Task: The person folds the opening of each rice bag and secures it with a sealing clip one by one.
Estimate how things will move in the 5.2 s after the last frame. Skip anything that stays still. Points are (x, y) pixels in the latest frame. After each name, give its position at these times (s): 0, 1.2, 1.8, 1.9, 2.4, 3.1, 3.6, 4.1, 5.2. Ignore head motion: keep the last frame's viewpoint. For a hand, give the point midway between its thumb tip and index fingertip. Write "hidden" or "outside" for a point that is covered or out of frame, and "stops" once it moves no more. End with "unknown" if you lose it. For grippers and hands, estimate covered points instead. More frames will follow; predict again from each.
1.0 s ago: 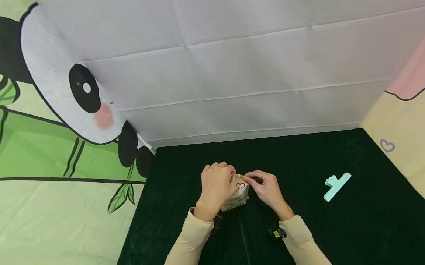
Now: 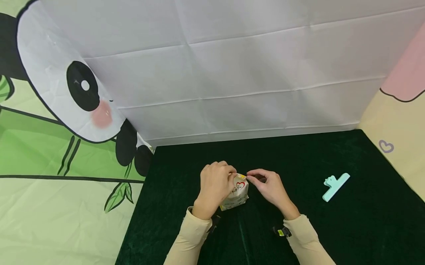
right hand: (242, 175) (260, 167) (267, 168) (268, 169) (273, 170) (282, 173) (288, 175) (297, 175) (309, 175)

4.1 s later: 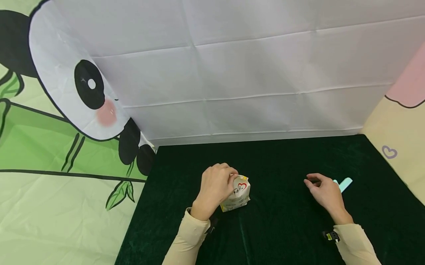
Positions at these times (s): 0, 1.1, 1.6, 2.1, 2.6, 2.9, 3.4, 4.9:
mint green sealing clip: (343, 185) (343, 185) (343, 185) (329, 181) (335, 183) (336, 186) (339, 185) (345, 189)
right hand: (299, 178) (311, 178) (316, 180) (321, 181) (334, 184) (339, 186) (347, 185) (350, 191)

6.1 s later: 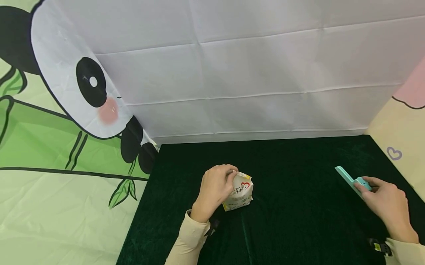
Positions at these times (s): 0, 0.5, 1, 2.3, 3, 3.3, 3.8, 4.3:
mint green sealing clip: (354, 184) (351, 183) (343, 180) (305, 176) (296, 173) (293, 173) (288, 173) (281, 173)
right hand: (354, 180) (351, 177) (339, 175) (303, 174) (294, 171) (290, 171) (286, 171) (280, 172)

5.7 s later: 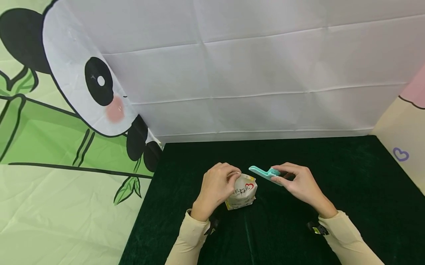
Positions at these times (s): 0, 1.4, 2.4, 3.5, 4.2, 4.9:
mint green sealing clip: (267, 174) (258, 176) (256, 176) stops
right hand: (265, 174) (257, 174) (255, 174) stops

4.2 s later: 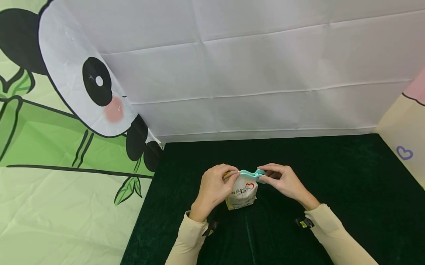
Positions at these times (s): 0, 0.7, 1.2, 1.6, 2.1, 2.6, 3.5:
left hand: (232, 173) (230, 174) (230, 181) (230, 185) stops

